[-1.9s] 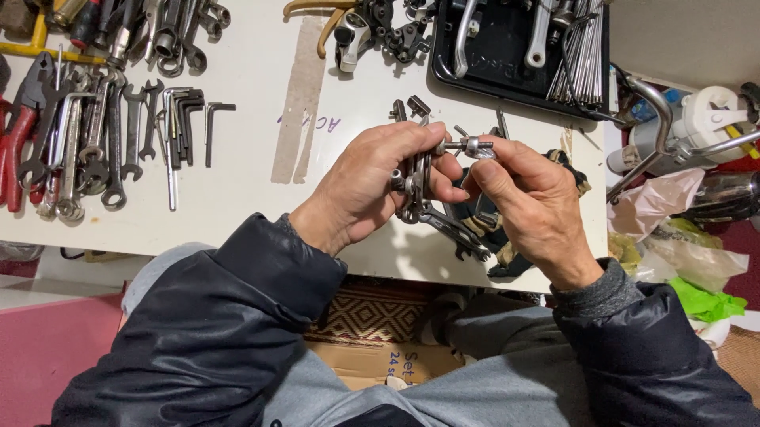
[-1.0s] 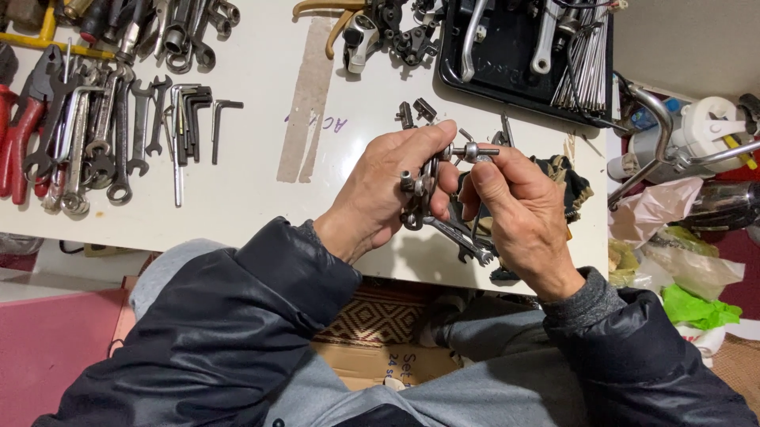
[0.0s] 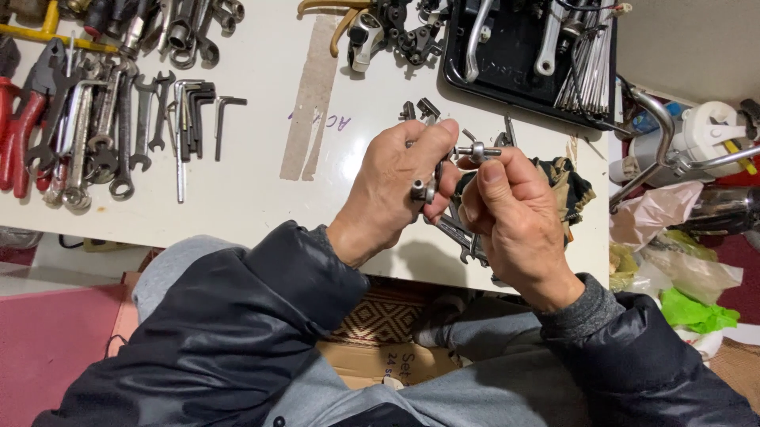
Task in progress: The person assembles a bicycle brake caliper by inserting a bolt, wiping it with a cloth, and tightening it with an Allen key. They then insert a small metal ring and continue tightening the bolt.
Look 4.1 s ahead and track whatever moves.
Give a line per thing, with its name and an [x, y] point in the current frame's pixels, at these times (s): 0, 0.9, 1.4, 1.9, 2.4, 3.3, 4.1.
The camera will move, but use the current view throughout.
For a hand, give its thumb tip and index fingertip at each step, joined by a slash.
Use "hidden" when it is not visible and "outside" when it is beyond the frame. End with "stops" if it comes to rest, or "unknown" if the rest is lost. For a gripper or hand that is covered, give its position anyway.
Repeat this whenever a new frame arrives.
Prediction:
silver bicycle brake caliper: [432, 176] [434, 175] [425, 180] [428, 171] [428, 149] [402, 128] [458, 165]
camouflage cloth: [568, 190] [568, 190] [568, 190] [568, 190] [568, 190] [568, 190] [553, 167]
long silver ring wrench: [475, 237] [482, 245] [475, 243] [468, 241] [503, 231] [465, 229] [465, 229]
left hand: [453, 121]/[437, 157] [462, 122]/[435, 156] [458, 132]/[444, 163] [454, 120]/[428, 157] [441, 103]/[453, 129] [422, 113]/[423, 113] [477, 137]/[469, 166]
right hand: [490, 164]/[464, 166] [492, 163]/[483, 189] [490, 171]/[489, 181] [485, 164]/[470, 189] [475, 159]/[477, 182] [432, 194]/[437, 166] [602, 173]/[594, 153]

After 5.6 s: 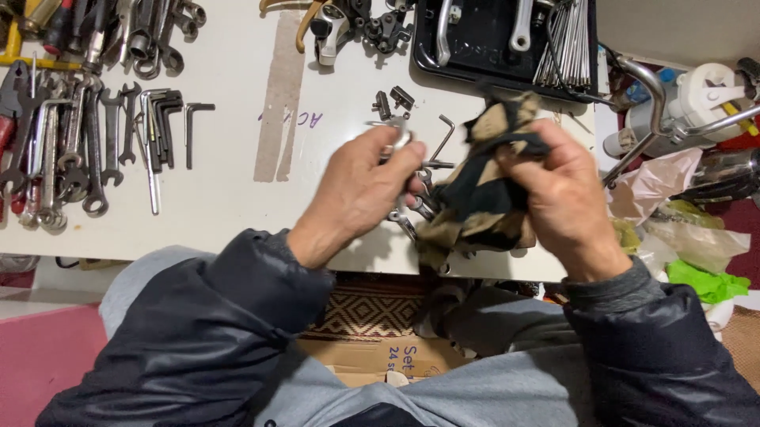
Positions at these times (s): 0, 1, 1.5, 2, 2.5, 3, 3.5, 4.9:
silver bicycle brake caliper: [398, 154] [441, 188] [419, 179] [424, 161] [363, 163] [300, 176] [295, 172] [318, 166]
camouflage cloth: [487, 180] [547, 151] [547, 151] [547, 151] [547, 151] [547, 151] [547, 151] [531, 171]
black brake pad: [401, 97] [401, 97] [401, 97] [401, 97] [401, 97] [408, 107] [410, 114] [465, 164]
left hand: [429, 146]/[421, 156] [410, 171]/[431, 174] [410, 137]/[379, 110] [438, 181]/[451, 136] [386, 161]/[379, 144] [350, 187]/[350, 177] [353, 189]/[354, 186] [456, 147]/[457, 170]
right hand: [488, 152]/[498, 139] [463, 169]/[462, 154] [467, 164]/[459, 141] [437, 147]/[439, 144] [440, 118]/[438, 112] [418, 118]/[424, 107] [418, 125]/[418, 124] [547, 159]/[546, 139]

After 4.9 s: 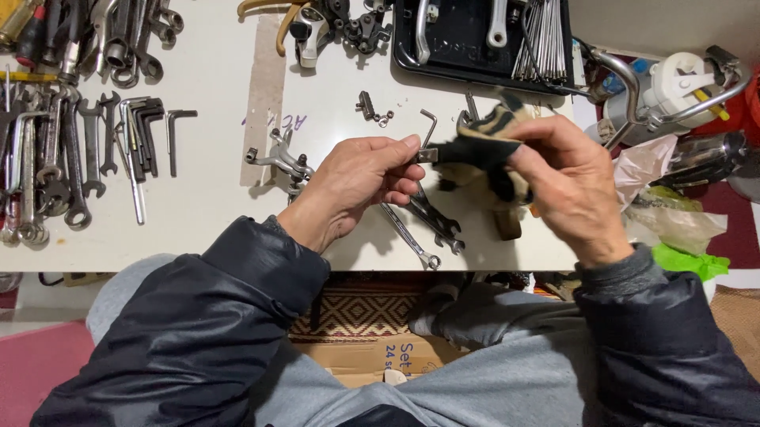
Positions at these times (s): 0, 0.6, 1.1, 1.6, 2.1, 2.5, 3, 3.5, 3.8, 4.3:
camouflage cloth: [489, 157] [442, 159] [434, 156] [441, 159] [444, 159] [440, 158] [435, 163] [439, 163] [433, 158] [439, 161]
black brake pad: [427, 154] [425, 162] [414, 157] [426, 161] [428, 156] [418, 151] [410, 151] [414, 167] [409, 165] [415, 162]
left hand: [418, 138]/[422, 161] [429, 152]/[429, 176] [423, 149]/[424, 173] [424, 145]/[426, 170] [423, 147]/[430, 170] [422, 147]/[427, 160] [412, 153]/[406, 148] [421, 167]/[423, 153] [418, 168]/[416, 155] [418, 161]/[414, 146]
right hand: [505, 145]/[502, 126] [435, 165]/[436, 154] [439, 174]/[435, 153] [456, 137]/[459, 119] [457, 135]/[461, 109] [446, 142]/[452, 122] [442, 155]/[445, 133] [449, 151]/[460, 127] [433, 174]/[433, 151] [443, 162]/[449, 145]

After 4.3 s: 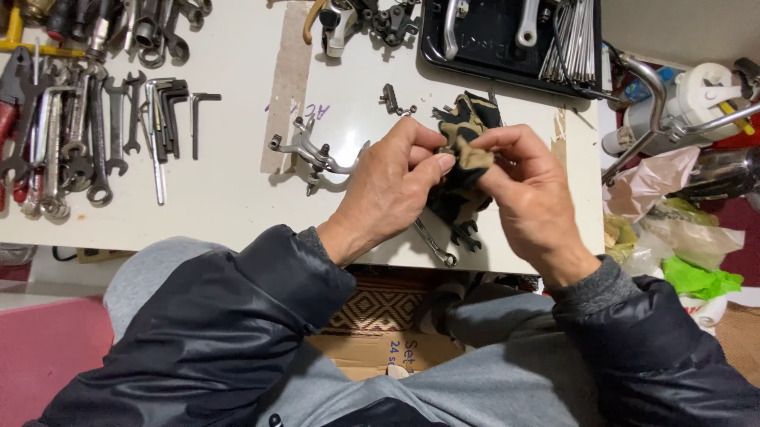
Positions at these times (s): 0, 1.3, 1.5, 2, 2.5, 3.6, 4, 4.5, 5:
black brake pad: [449, 155] hidden hidden hidden hidden [463, 147] [464, 161] [462, 166] [452, 154]
left hand: [445, 155]/[440, 140] [456, 173]/[453, 157] [462, 166]/[455, 150] [466, 174]/[455, 157] [463, 179]/[456, 166] [458, 159]/[456, 144] [462, 172]/[462, 153] [463, 177]/[466, 157] [447, 164]/[449, 150]
right hand: [470, 158]/[477, 140] [469, 158]/[479, 149] [477, 154]/[485, 144] [476, 160]/[485, 146] [480, 166]/[483, 150] [488, 154]/[484, 139] [490, 149]/[491, 138] [486, 158]/[491, 145] [473, 149]/[480, 120]

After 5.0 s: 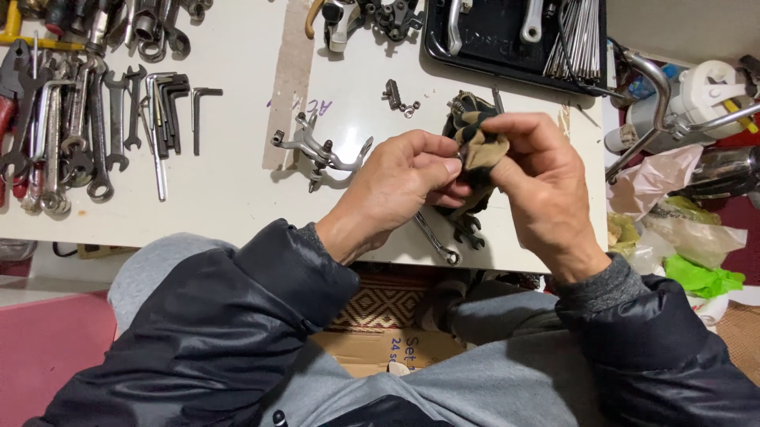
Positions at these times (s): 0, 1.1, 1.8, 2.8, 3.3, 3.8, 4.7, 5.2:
camouflage cloth: [475, 152] [472, 153] [481, 148] [497, 156] [471, 165] [482, 165] [477, 171] [475, 170]
black brake pad: [460, 155] hidden [462, 156] [459, 153] [455, 139] [466, 145] [467, 150] [468, 152]
left hand: [456, 165]/[457, 151] [455, 164]/[459, 153] [448, 151]/[468, 148] [456, 148]/[477, 137] [456, 149]/[459, 129] [458, 145]/[456, 134] [466, 166]/[454, 153] [467, 170]/[455, 154]
right hand: [482, 151]/[490, 122] [477, 170]/[478, 149] [496, 143]/[507, 126] [522, 137]/[534, 110] [472, 166]/[488, 124] [507, 145]/[510, 121] [485, 165]/[501, 145] [493, 172]/[502, 157]

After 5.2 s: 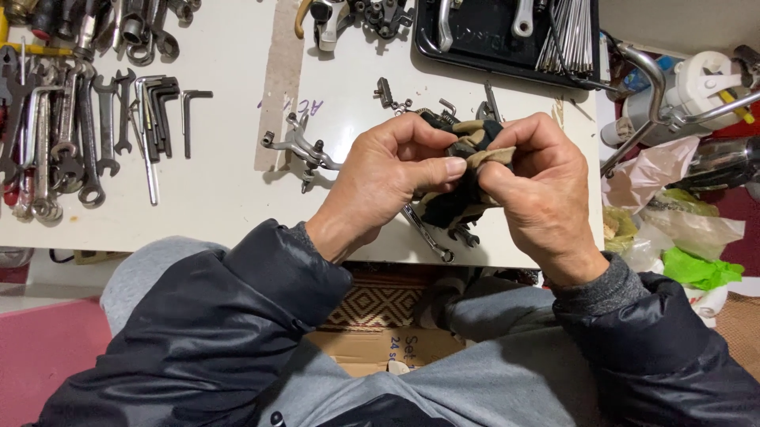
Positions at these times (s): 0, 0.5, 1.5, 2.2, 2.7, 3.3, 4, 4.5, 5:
camouflage cloth: [470, 168] [473, 168] [466, 162] [462, 161] [467, 170] [474, 166] [459, 183] [449, 184] [454, 195]
black brake pad: [462, 149] [460, 144] [461, 150] [463, 151] [457, 146] [447, 138] [461, 151] [449, 166] [461, 156]
left hand: [461, 168]/[449, 152] [456, 153]/[451, 136] [454, 155]/[458, 150] [454, 149]/[451, 155] [450, 143]/[448, 159] [452, 149]/[453, 144] [458, 165]/[466, 137] [450, 160]/[450, 159] [463, 161]/[465, 143]
right hand: [488, 170]/[497, 155] [489, 152]/[505, 138] [482, 161]/[489, 154] [482, 159]/[488, 153] [483, 145]/[481, 133] [496, 142]/[497, 124] [474, 166]/[486, 137] [469, 172]/[467, 169] [478, 172]/[470, 170]

